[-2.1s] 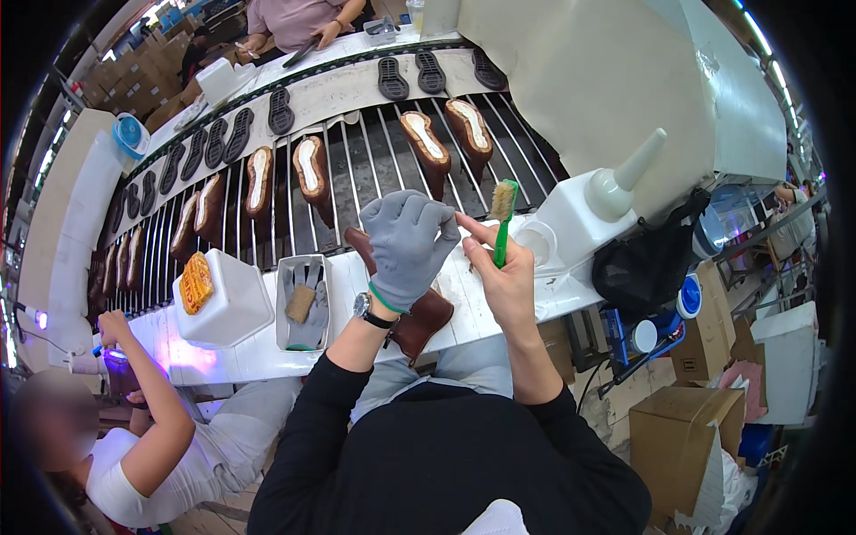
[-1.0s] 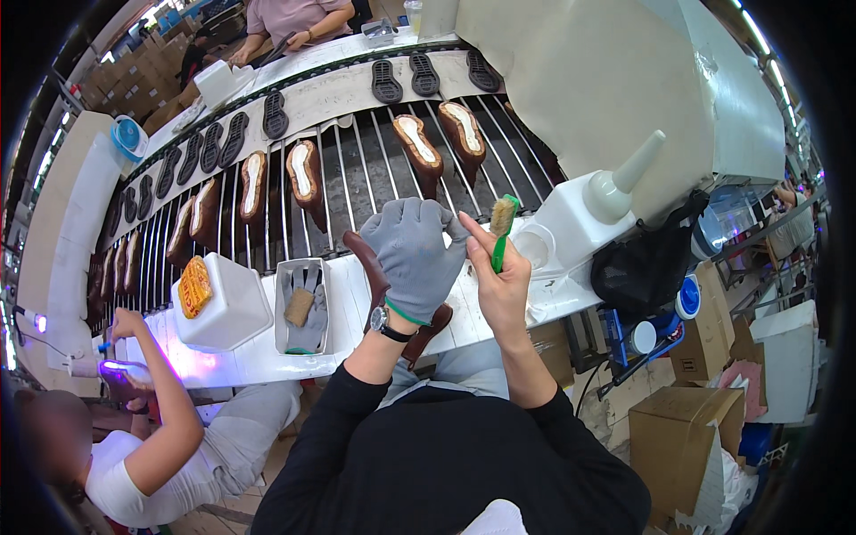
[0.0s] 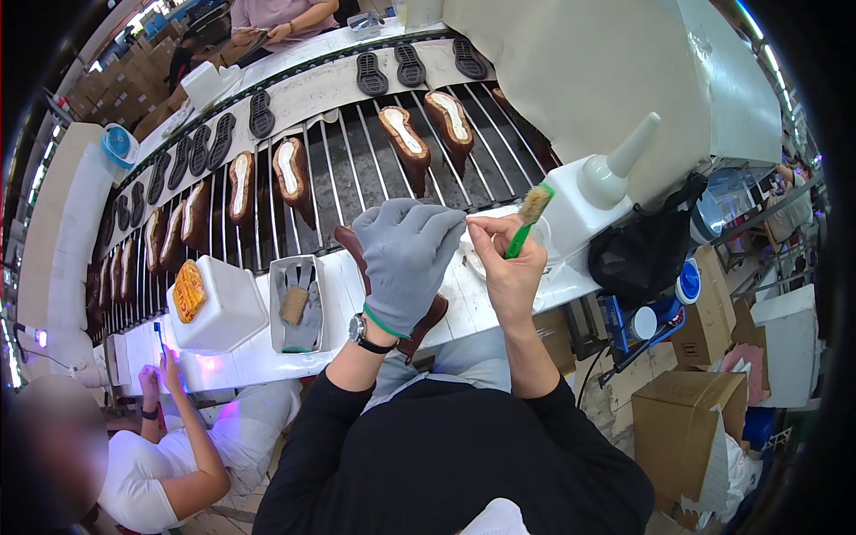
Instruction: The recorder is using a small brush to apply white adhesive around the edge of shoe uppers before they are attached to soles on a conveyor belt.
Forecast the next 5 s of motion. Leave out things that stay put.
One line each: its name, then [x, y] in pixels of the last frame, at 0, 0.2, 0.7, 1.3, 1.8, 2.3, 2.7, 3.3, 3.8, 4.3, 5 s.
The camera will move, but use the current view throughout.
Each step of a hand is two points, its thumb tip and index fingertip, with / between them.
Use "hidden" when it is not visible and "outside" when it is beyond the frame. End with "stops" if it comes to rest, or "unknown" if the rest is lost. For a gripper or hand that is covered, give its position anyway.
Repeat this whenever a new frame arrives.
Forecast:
green toothbrush: [524, 230] [503, 220] [494, 219] [509, 227] [473, 234] [479, 234] [483, 236] [472, 246] [504, 237] [508, 229] [481, 240]
left hand: [456, 231]/[456, 219] [454, 229]/[454, 225] [458, 215]/[450, 213] [422, 218]/[417, 212] [426, 240]/[420, 224] [419, 239]/[414, 236] [411, 239]/[407, 232] [423, 266]/[417, 259] [421, 257]/[417, 249] [440, 254]/[436, 245] [430, 235]/[421, 232]
right hand: [474, 228]/[472, 224] [472, 230]/[473, 225] [474, 227]/[474, 226] [455, 226]/[453, 220] [439, 246]/[442, 238] [439, 256]/[439, 248] [446, 257]/[445, 253] [443, 272]/[440, 268] [458, 254]/[459, 249] [457, 246]/[460, 245] [444, 251]/[441, 230]

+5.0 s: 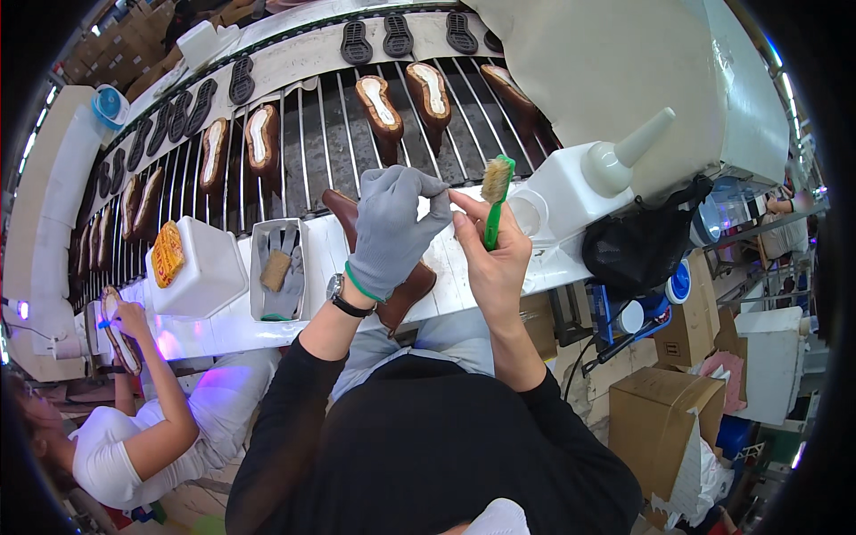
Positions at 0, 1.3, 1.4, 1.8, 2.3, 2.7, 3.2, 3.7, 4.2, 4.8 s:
green toothbrush: [495, 209] [525, 221] [531, 221] [526, 226] [531, 228] [499, 231] [418, 266] [431, 235] [431, 228] [434, 219]
brown leather boot upper: [391, 270] [384, 263] [384, 263] [343, 230] [355, 293] [387, 297] [396, 299] [400, 300] [405, 301] [414, 297]
left hand: [442, 198]/[434, 194] [369, 253]/[351, 244] [377, 241]/[365, 240] [370, 250]/[341, 226] [384, 305]/[353, 279] [350, 298]/[383, 279] [363, 308]/[389, 280] [413, 299]/[367, 277] [414, 301]/[377, 286] unknown
right hand: [456, 216]/[454, 194] [524, 227]/[526, 233] [534, 234]/[540, 236] [538, 243]/[545, 240] [538, 242]/[540, 240] [499, 239]/[492, 235] [431, 285]/[434, 282] [444, 251]/[451, 253] [448, 240]/[453, 245] [447, 232]/[454, 242]

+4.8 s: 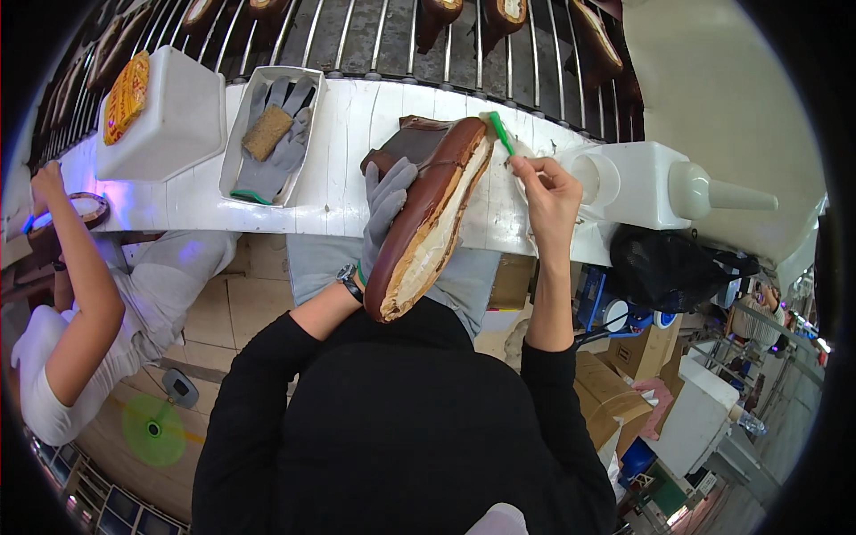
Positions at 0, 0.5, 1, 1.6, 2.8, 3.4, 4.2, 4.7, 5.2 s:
green toothbrush: [504, 138] [463, 220] [485, 205] [481, 186] [511, 141] [486, 148] [574, 187] [560, 176] [559, 125]
brown leather boot upper: [432, 211] [433, 208] [427, 202] [434, 201] [472, 163] [457, 138] [369, 171] [426, 169] [466, 179]
right hand: [515, 160]/[514, 173] [479, 241]/[486, 239] [485, 238]/[490, 237] [493, 218]/[499, 217] [545, 166]/[563, 149] [535, 160]/[551, 151] [579, 211]/[580, 216] [576, 204]/[578, 203] [573, 146]/[581, 145]

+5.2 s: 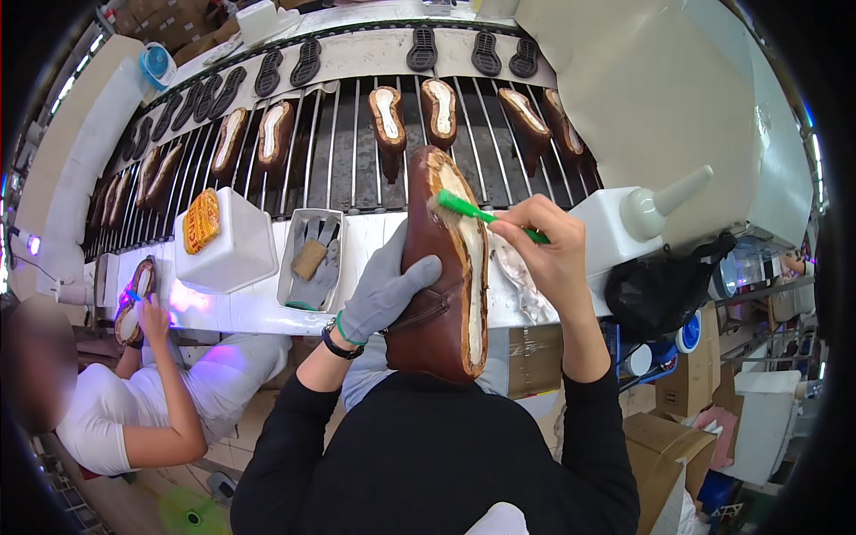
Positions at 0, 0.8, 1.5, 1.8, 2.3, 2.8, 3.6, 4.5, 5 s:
green toothbrush: [484, 215] [498, 253] [497, 297] [497, 249] [502, 319] [500, 317] [505, 313] [494, 296] [563, 195]
brown leather boot upper: [439, 267] [436, 282] [427, 266] [432, 268] [439, 290] [446, 332] [445, 348] [438, 295] [363, 225]
left hand: [436, 261]/[431, 215] [429, 251]/[440, 233] [410, 227]/[424, 208] [412, 222]/[429, 208] [428, 227]/[450, 234] [464, 267]/[487, 278] [502, 356]/[513, 326] [440, 228]/[464, 239] [383, 246]/[364, 221]
right hand: [497, 225]/[503, 222] [513, 260]/[523, 249] [509, 288]/[519, 280] [511, 268]/[520, 259] [514, 322]/[519, 306] [513, 320]/[518, 303] [512, 311]/[521, 295] [510, 302]/[516, 289] [561, 222]/[558, 220]

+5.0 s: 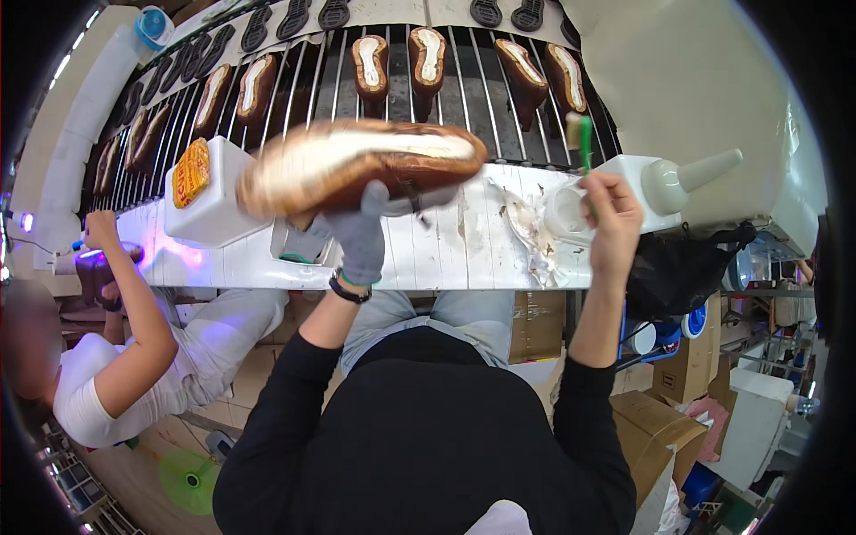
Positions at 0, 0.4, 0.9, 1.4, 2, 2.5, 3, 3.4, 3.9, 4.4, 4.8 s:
green toothbrush: [586, 154] [475, 196] [456, 270] [507, 260] [454, 238] [438, 249] [426, 265] [456, 258] [497, 235] [503, 244] [501, 244]
brown leather boot upper: [364, 171] [411, 259] [415, 257] [406, 220] [413, 219] [412, 215] [410, 211] [414, 202] [387, 191] [272, 68] [272, 79]
left hand: [384, 194]/[366, 168] [415, 269]/[392, 239] [420, 267]/[388, 228] [427, 192]/[416, 164] [379, 272]/[392, 192] [374, 264]/[388, 190] [376, 265]/[385, 186] [379, 265]/[388, 209] [371, 204]/[366, 202] [280, 89]/[264, 93] [264, 101]/[251, 109]
right hand: [582, 182]/[578, 180] [490, 220]/[493, 223] [481, 270]/[482, 272] [507, 269]/[510, 259] [462, 251]/[464, 255] [452, 262]/[455, 264] [445, 271]/[447, 273] [470, 261]/[473, 266] [504, 244]/[490, 249] stops

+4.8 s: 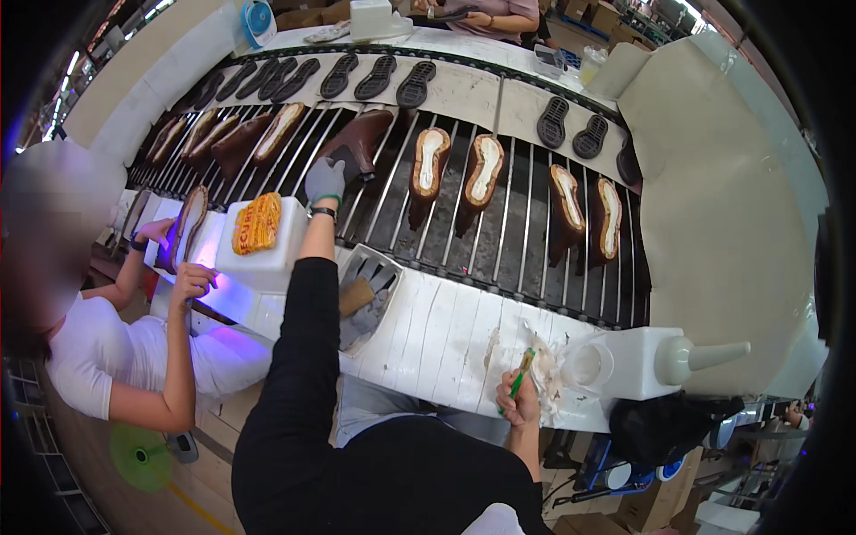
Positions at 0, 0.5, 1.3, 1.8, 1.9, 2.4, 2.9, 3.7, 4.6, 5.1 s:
green toothbrush: [519, 379] [519, 377] hidden hidden hidden [528, 348] [545, 408] [600, 352] [597, 366] [468, 416]
brown leather boot upper: [356, 142] [354, 148] [370, 158] stops
brown leather boot upper: [481, 177] [481, 177] [481, 177] [474, 182] [478, 182] [467, 218] [428, 326] [415, 326] [429, 365] [455, 381]
left hand: [343, 162]/[328, 163] [352, 166]/[326, 175] [465, 137]/[434, 125] [481, 128]/[479, 147] [489, 131]/[490, 147] [449, 161]/[468, 164] [335, 312]/[378, 272] [434, 352]/[423, 320] [424, 377]/[447, 369] [436, 376]/[462, 366]
right hand: [526, 381]/[509, 382] [524, 384]/[508, 384] [520, 342]/[508, 360] [511, 328]/[501, 339] [511, 328]/[501, 338] [524, 351]/[513, 346] [527, 385]/[510, 349] [598, 373]/[602, 374] [590, 383]/[595, 380] [474, 422]/[481, 412]

